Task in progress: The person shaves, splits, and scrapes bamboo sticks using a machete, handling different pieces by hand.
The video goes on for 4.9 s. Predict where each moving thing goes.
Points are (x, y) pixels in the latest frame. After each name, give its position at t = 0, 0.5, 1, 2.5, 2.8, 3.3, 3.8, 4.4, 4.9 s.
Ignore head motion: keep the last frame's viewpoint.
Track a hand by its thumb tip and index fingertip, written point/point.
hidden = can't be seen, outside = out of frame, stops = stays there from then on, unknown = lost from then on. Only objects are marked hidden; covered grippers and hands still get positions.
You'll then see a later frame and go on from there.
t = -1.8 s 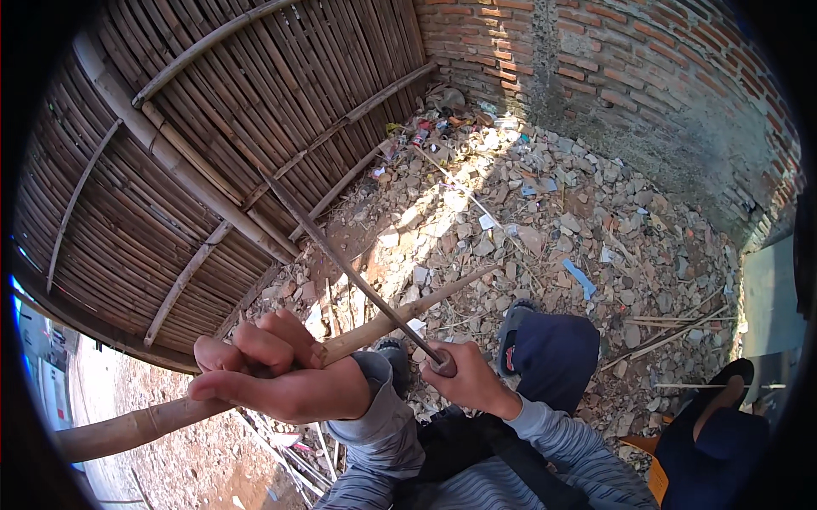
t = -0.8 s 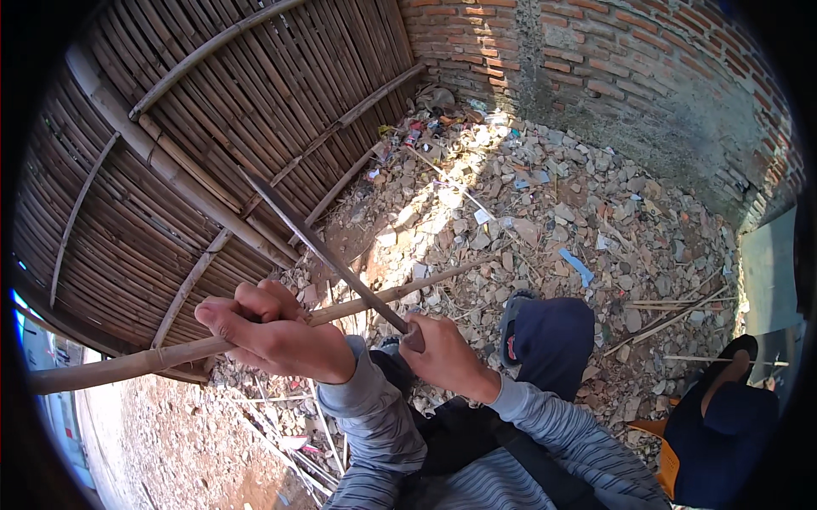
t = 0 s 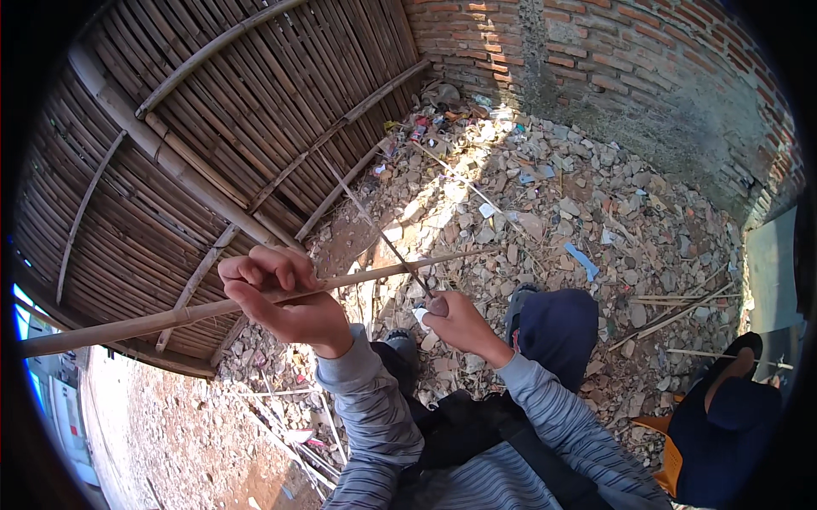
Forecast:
machete with wooden handle: (384, 238) (375, 214) (412, 176) (382, 173) (447, 226) (374, 176) (380, 180) (395, 188) (373, 178)
long split bamboo stick: (322, 286) (300, 206) (354, 143) (355, 155) (365, 162) (348, 160) (349, 169) (350, 179) (350, 177)
left hand: (218, 292)/(257, 272) (127, 199)/(203, 152) (222, 76)/(294, 106) (205, 116)/(297, 116) (218, 102)/(299, 112) (209, 122)/(280, 134) (202, 126)/(274, 136) (215, 142)/(287, 149) (219, 140)/(285, 151)
right hand: (425, 312)/(437, 315) (401, 298)/(422, 311) (444, 220)/(457, 264) (417, 251)/(444, 251) (469, 278)/(479, 277) (408, 250)/(429, 269) (407, 248)/(430, 265) (416, 248)/(439, 265) (403, 249)/(429, 263)

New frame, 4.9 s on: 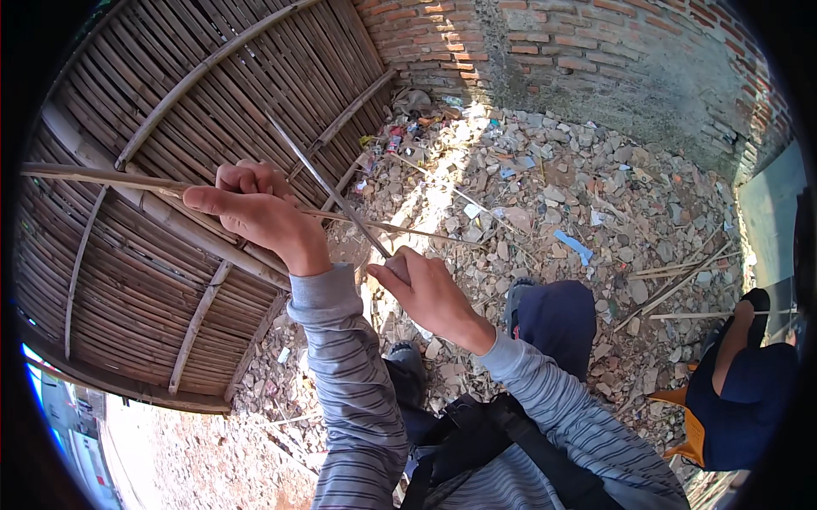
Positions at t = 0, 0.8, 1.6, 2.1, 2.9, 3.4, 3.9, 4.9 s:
machete with wooden handle: (342, 204) (376, 215) (391, 217) (351, 214) (341, 209) (414, 225) (371, 222) (362, 227)
long split bamboo stick: (311, 213) (317, 212) (320, 207) (310, 222) (307, 227) (316, 220) (314, 234) (303, 246)
left hand: (184, 200)/(248, 196) (201, 175)/(260, 193) (205, 168)/(254, 197) (200, 190)/(250, 215) (205, 188)/(253, 212) (207, 185)/(255, 214) (212, 201)/(255, 230) (207, 216)/(245, 245)
right hand: (381, 270)/(410, 279) (402, 278)/(426, 283) (415, 275)/(437, 289) (387, 282)/(412, 290) (377, 279)/(401, 285) (436, 283)/(451, 293) (404, 287)/(419, 301) (391, 291)/(408, 301)

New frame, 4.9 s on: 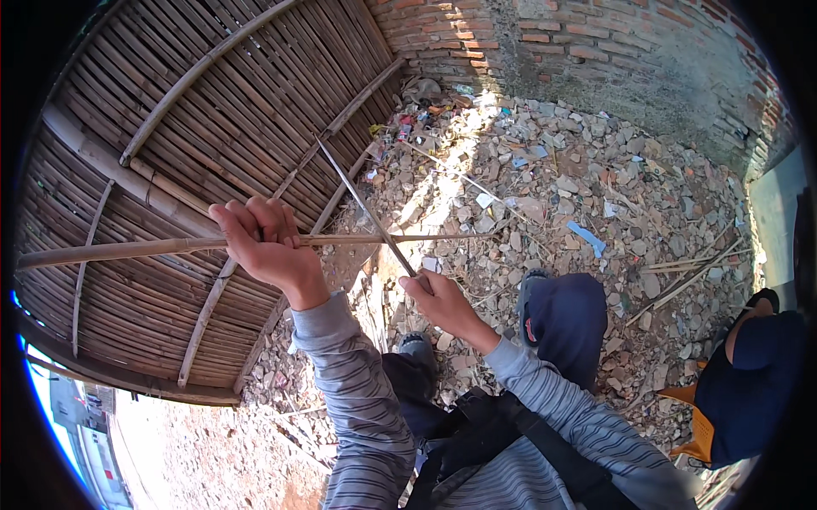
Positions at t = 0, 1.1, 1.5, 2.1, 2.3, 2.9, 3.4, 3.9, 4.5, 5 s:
machete with wooden handle: (373, 218) (418, 187) (354, 156) (365, 167) (443, 202) (335, 178) (328, 180) (319, 181) (385, 190) (375, 199)
long split bamboo stick: (311, 240) (242, 157) (270, 134) (280, 149) (286, 141) (268, 156) (259, 179) (260, 187) (270, 178) (263, 186)
right hand: (403, 284)/(420, 294) (436, 266)/(450, 272) (412, 248)/(429, 249) (412, 255)/(422, 250) (464, 270)/(470, 267) (397, 261)/(407, 254) (394, 268)/(399, 261) (387, 268)/(392, 263) (429, 273)/(431, 268) (410, 282)/(413, 278)

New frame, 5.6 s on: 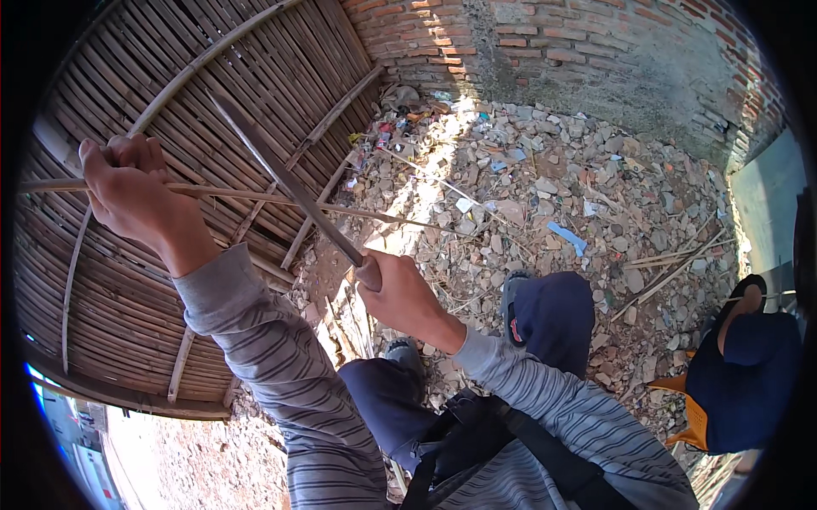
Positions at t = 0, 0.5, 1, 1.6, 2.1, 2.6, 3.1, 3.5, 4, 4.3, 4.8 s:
machete with wooden handle: (301, 198) (286, 196) (286, 196) (369, 210) (362, 210) (334, 208) (426, 235) (340, 217) (354, 216) (304, 213) (298, 212)
long split bamboo stick: (248, 194) (247, 197) (246, 205) (256, 198) (257, 209) (248, 217) (248, 208) (260, 218) (260, 224) (256, 232) (251, 233)
left hand: (93, 143)/(117, 159) (96, 142)/(118, 159) (95, 153)/(118, 177) (97, 153)/(123, 162) (98, 160)/(122, 181) (100, 172)/(122, 192) (99, 164)/(124, 191) (94, 174)/(120, 213) (93, 181)/(117, 213) stops
right hand: (370, 282)/(372, 273) (360, 276)/(361, 268) (364, 274)/(368, 265) (406, 286)/(412, 283) (396, 285)/(400, 281) (381, 280)/(385, 278) (447, 295)/(452, 292) (395, 290)/(405, 290) (391, 293)/(392, 290) (367, 284)/(375, 279) (362, 287)/(369, 283)

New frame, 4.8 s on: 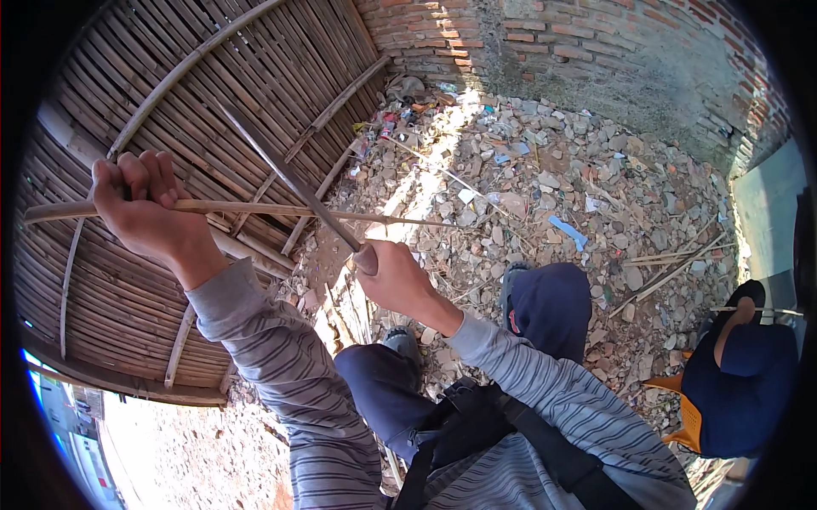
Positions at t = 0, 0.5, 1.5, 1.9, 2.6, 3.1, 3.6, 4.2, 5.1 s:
machete with wooden handle: (304, 193) (402, 209) (375, 223) (447, 210) (418, 250) (376, 308) (369, 301) (365, 287) (355, 284)
long split bamboo stick: (258, 208) (261, 203) (276, 275) (316, 316) (361, 331) (353, 343) (348, 348) (337, 350) (337, 347)
left hand: (103, 158)/(127, 185) (101, 162)/(125, 194) (102, 302)/(132, 326) (140, 399)/(171, 411) (170, 470)/(204, 471) (172, 473)/(206, 476) (175, 469)/(211, 472) (173, 482)/(198, 465) (162, 464)/(190, 450)
right hand: (365, 269)/(372, 266) (425, 281)/(431, 277) (413, 292)/(425, 289) (459, 277)/(468, 279) (452, 309)/(466, 307) (440, 334)/(449, 329) (426, 339)/(435, 335) (418, 342)/(426, 336) (415, 332)/(419, 329)

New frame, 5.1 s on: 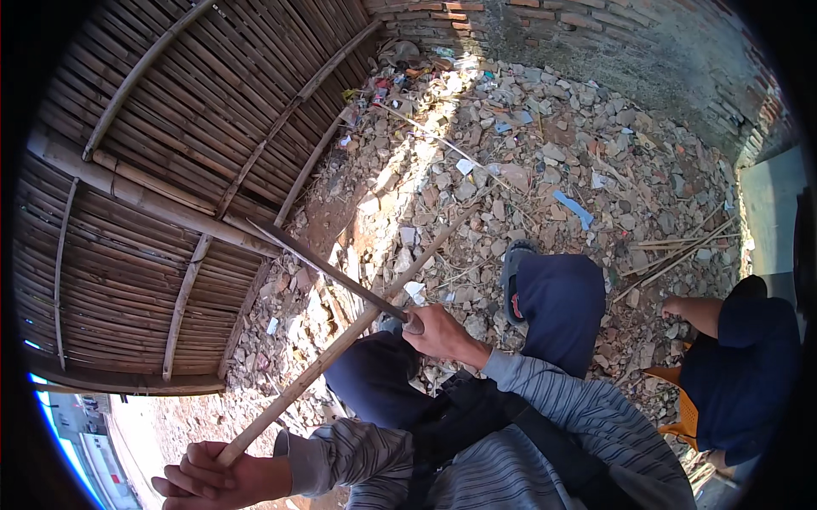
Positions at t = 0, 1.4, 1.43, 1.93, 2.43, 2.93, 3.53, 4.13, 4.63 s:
machete with wooden handle: (341, 278) (308, 294) (316, 283) (304, 283) (318, 264) (309, 263) (309, 269) (373, 236) (396, 234)
long split bamboo stick: (322, 362) (297, 359) (297, 359) (284, 354) (280, 346) (279, 347) stops
left hand: (162, 504)/(185, 488) (182, 451)/(236, 434) (180, 448)/(233, 433) (170, 416)/(218, 413) (164, 409)/(210, 402) (163, 404)/(211, 401) (162, 396)/(209, 399) stops
right hand: (409, 329)/(414, 325) (397, 328)/(405, 323) (403, 323)/(411, 318) (393, 316)/(400, 311) (393, 320)/(403, 317) (387, 319)/(398, 318) (390, 311)/(399, 313) (411, 299)/(422, 301) (424, 298)/(434, 302)

